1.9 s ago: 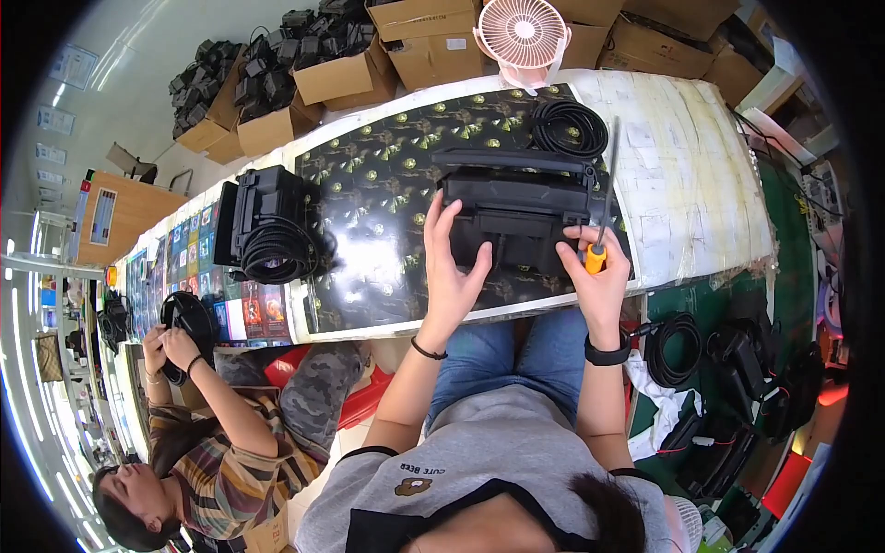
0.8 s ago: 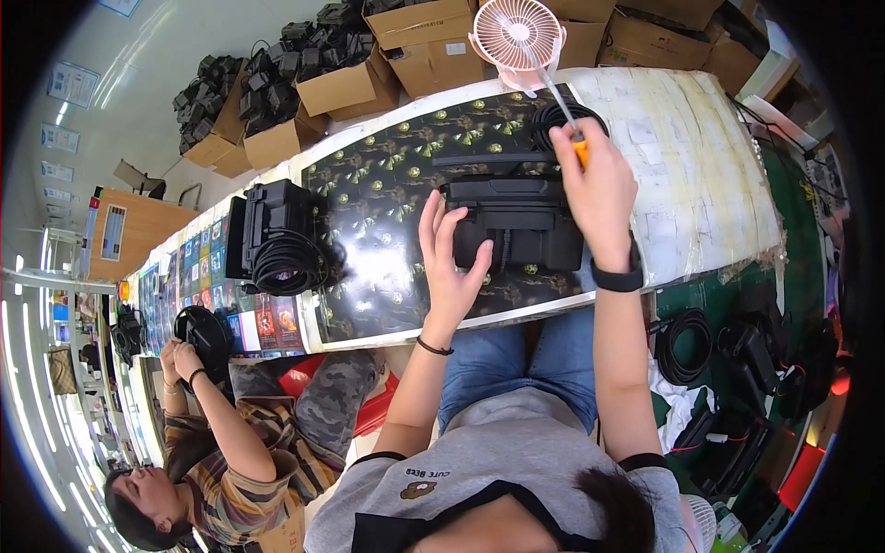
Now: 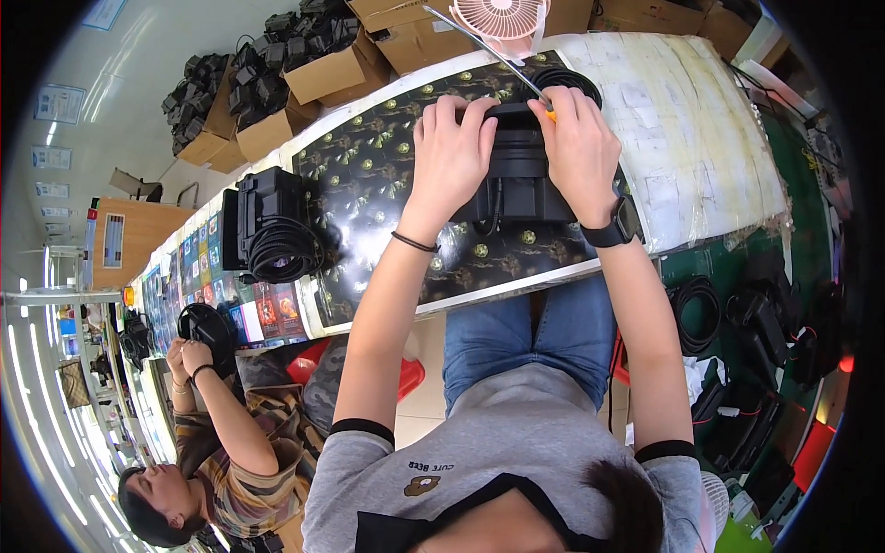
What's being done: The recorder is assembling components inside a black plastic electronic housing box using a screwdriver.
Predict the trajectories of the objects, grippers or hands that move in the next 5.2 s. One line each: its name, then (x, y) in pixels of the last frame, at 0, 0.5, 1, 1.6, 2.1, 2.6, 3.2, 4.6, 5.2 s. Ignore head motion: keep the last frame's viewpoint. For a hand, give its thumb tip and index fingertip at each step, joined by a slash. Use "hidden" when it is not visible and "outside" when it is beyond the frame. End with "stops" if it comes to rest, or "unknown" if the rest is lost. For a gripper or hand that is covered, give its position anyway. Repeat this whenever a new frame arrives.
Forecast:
orange-handled screwdriver: (541, 98) (556, 104) (527, 218) (495, 210) (497, 232) (472, 239) (463, 254) (530, 130) (534, 129)
black plastic housing box: (512, 169) (506, 155) (419, 141) (425, 145) (426, 142) (427, 143) (427, 145) (453, 170) (458, 197)
left hand: (493, 124)/(493, 104) (471, 122)/(456, 104) (382, 136)/(359, 117) (386, 138)/(368, 116) (388, 133)/(374, 111) (385, 136)/(371, 114) (385, 136)/(375, 110) (447, 195)/(447, 135) (464, 223)/(451, 169)
right hand: (535, 104)/(550, 102) (541, 111)/(555, 104) (541, 236)/(527, 201) (512, 234)/(497, 198) (503, 231)/(479, 215) (478, 261)/(474, 223) (462, 261)/(448, 235) (503, 141)/(515, 128) (499, 140)/(518, 133)

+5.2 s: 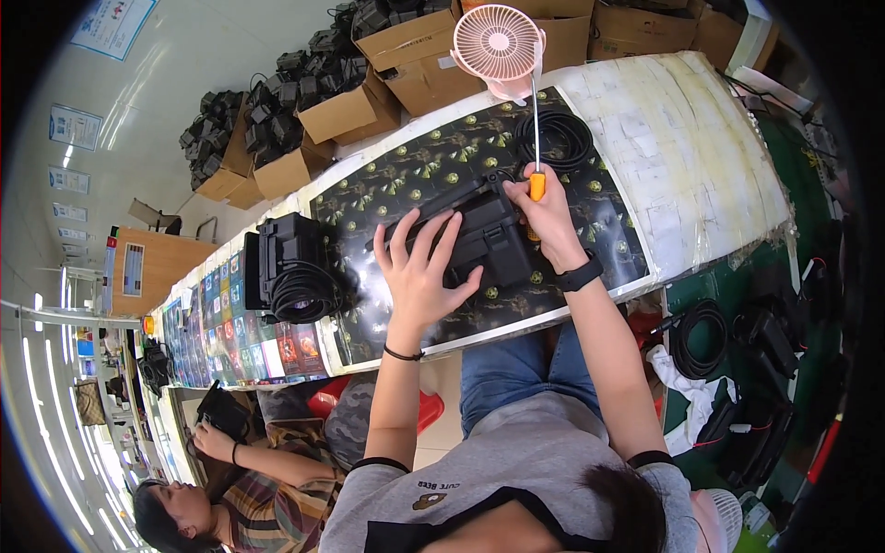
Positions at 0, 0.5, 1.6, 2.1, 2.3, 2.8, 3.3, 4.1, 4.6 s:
orange-handled screwdriver: (536, 171) (546, 189) (552, 174) (553, 171) (750, 149) (808, 262) (820, 249) (761, 181) (540, 224)
black plastic housing box: (467, 242) (452, 258) (359, 231) (365, 237) (342, 243) (295, 265) stops
coiled black cable: (553, 142) (553, 142) (512, 140) (353, 218) (330, 222) (287, 244) (283, 247) stops
black plastic housing box: hidden hidden hidden (840, 251) (840, 251) (840, 251) (824, 243) (715, 210) (462, 244)
left hand: (473, 268)/(459, 218) (450, 278)/(432, 236) (339, 229)/(312, 218) (383, 249)/(373, 215) (346, 243)/(335, 210) (300, 263)/(283, 231) (308, 269)/(286, 244) (384, 266)/(376, 247) (455, 279)/(430, 254)
right hand: (503, 184)/(522, 176) (502, 215)/(527, 200) (511, 192)/(532, 183) (537, 186)/(543, 174) (735, 152)/(736, 138) (802, 264)/(807, 261) (813, 249)/(811, 245) (752, 181)/(751, 178) (519, 243)/(509, 241)

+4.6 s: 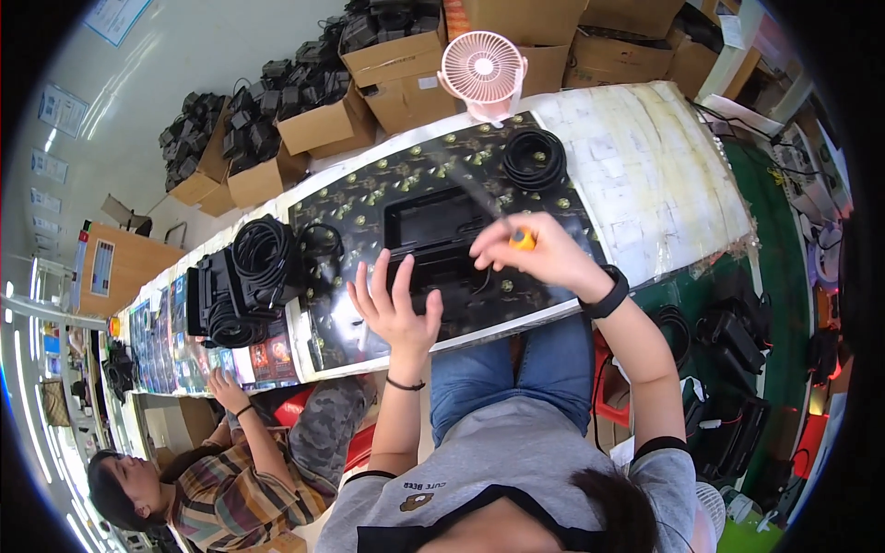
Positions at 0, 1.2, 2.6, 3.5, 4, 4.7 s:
orange-handled screwdriver: (512, 232) (527, 206) (546, 219) (544, 220) (544, 214) (548, 222)
black plastic housing box: (442, 246) (436, 276) (436, 262) (444, 259) (435, 261) (425, 266)
left hand: (430, 284)/(407, 260) (399, 347)/(381, 308) (427, 338)/(409, 319) (438, 339)/(425, 296) (510, 339)/(518, 293) (509, 323)/(498, 311)
right hand: (492, 250)/(482, 248) (498, 223)/(503, 176) (509, 227)/(514, 193) (509, 227)/(510, 198) (510, 227)/(508, 191) (499, 232)/(501, 198)

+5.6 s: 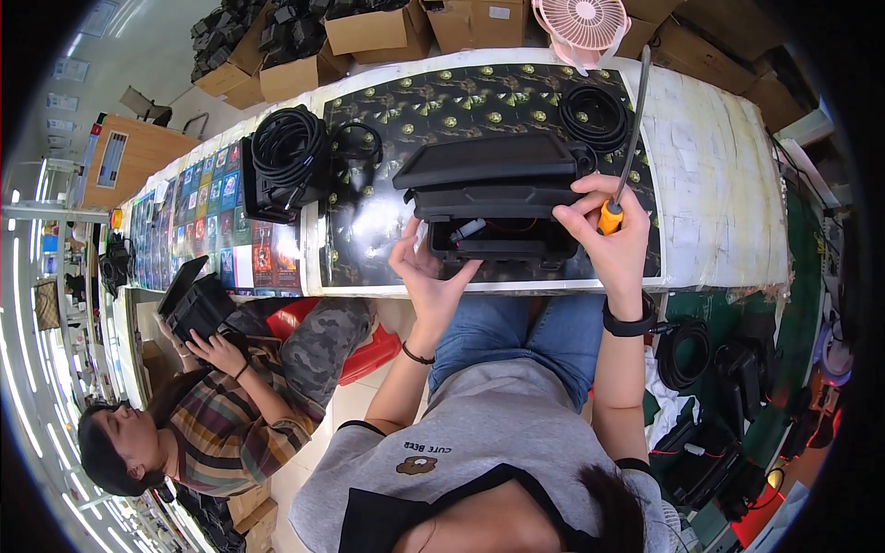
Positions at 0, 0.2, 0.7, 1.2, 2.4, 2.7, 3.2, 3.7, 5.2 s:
orange-handled screwdriver: (614, 206) (605, 205) (599, 195) (592, 218) (565, 121) (528, 99) (568, 102) (615, 179) (558, 241)
black plastic housing box: (495, 205) (493, 202) (497, 190) (509, 187) (503, 185) (503, 165) (504, 171) (488, 158) (477, 154)
left hand: (480, 259)/(414, 227) (476, 244)/(429, 225) (480, 232)/(440, 185) (479, 222)/(443, 182) (482, 221)/(451, 193) (476, 117)/(473, 105) (499, 187)/(512, 140) (498, 176)/(496, 126) (438, 166)/(451, 124)
right hand: (557, 211)/(575, 185) (553, 208)/(568, 189) (554, 195)/(566, 187) (563, 214)/(578, 200) (557, 126)/(564, 119) (535, 106)/(538, 97) (564, 99)/(553, 83) (604, 175)/(615, 143) (569, 267)/(568, 240)

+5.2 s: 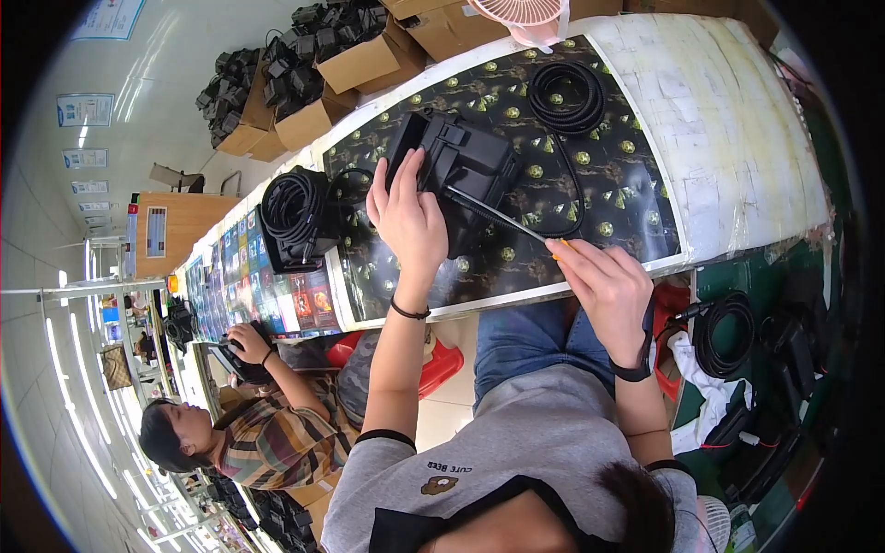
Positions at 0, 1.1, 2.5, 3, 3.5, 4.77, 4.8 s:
orange-handled screwdriver: (548, 242) (519, 258) (524, 264) (501, 273) (626, 206) (542, 112) (542, 111)
black plastic housing box: (454, 173) (446, 168) (448, 167) (448, 166) (461, 176) (480, 197) (481, 196)
left hand: (419, 195)/(418, 152) (408, 191)/(409, 148) (410, 190)/(419, 151) (407, 182)/(423, 147) (437, 184)/(439, 160) (479, 218)/(457, 177) (481, 216)/(456, 177)
right hand: (568, 266)/(556, 240) (545, 285)/(522, 258) (548, 289)/(517, 259) (510, 298)/(494, 264) (578, 227)/(581, 220) (506, 141)/(530, 137) (505, 139)/(529, 137)

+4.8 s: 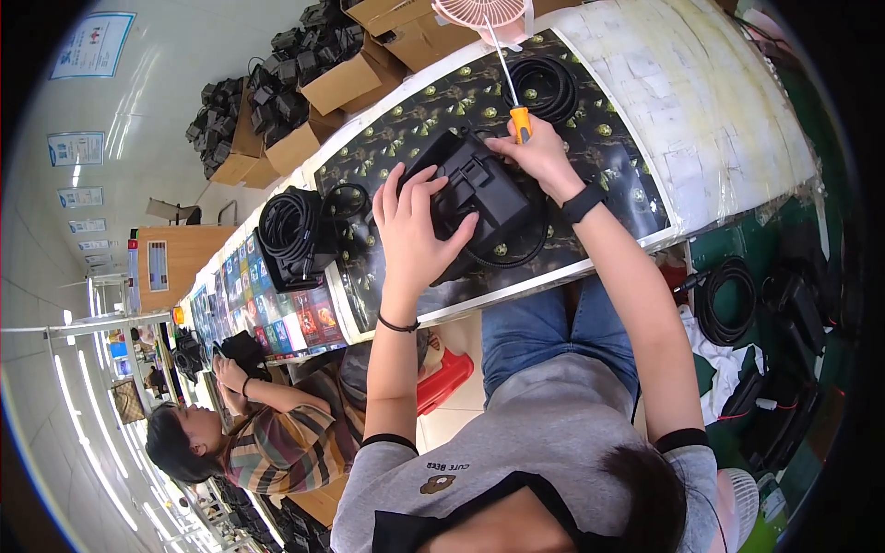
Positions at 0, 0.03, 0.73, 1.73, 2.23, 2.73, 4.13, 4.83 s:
orange-handled screwdriver: (519, 109) (518, 109) (565, 133) (775, 234) (796, 313) (801, 306) (661, 197) (756, 166)
black plastic housing box: (467, 198) (467, 197) (447, 189) (395, 173) (338, 201) stops
coiled black cable: (541, 91) (541, 91) (556, 118) (358, 166) (305, 194) (300, 206) stops
black plastic housing box: (794, 304) (794, 304) (794, 304) (794, 304) (808, 298) (746, 203) (548, 221) (568, 200)
coiled black cable: hidden hidden hidden hidden hidden (739, 212) (494, 251) (449, 210)
left hand: (469, 218)/(442, 181) (470, 216)/(441, 181) (449, 188)/(426, 163) (396, 172)/(393, 152) (315, 178)/(307, 170) (377, 167)/(355, 145) (478, 265)/(443, 236) (510, 297)/(503, 258)
right hand: (486, 141)/(509, 135) (486, 140)/(509, 136) (572, 157)/(577, 134) (754, 243)/(776, 243) (787, 295)/(791, 314) (772, 253)/(777, 283) (606, 217)/(636, 212) (739, 164)/(748, 164)

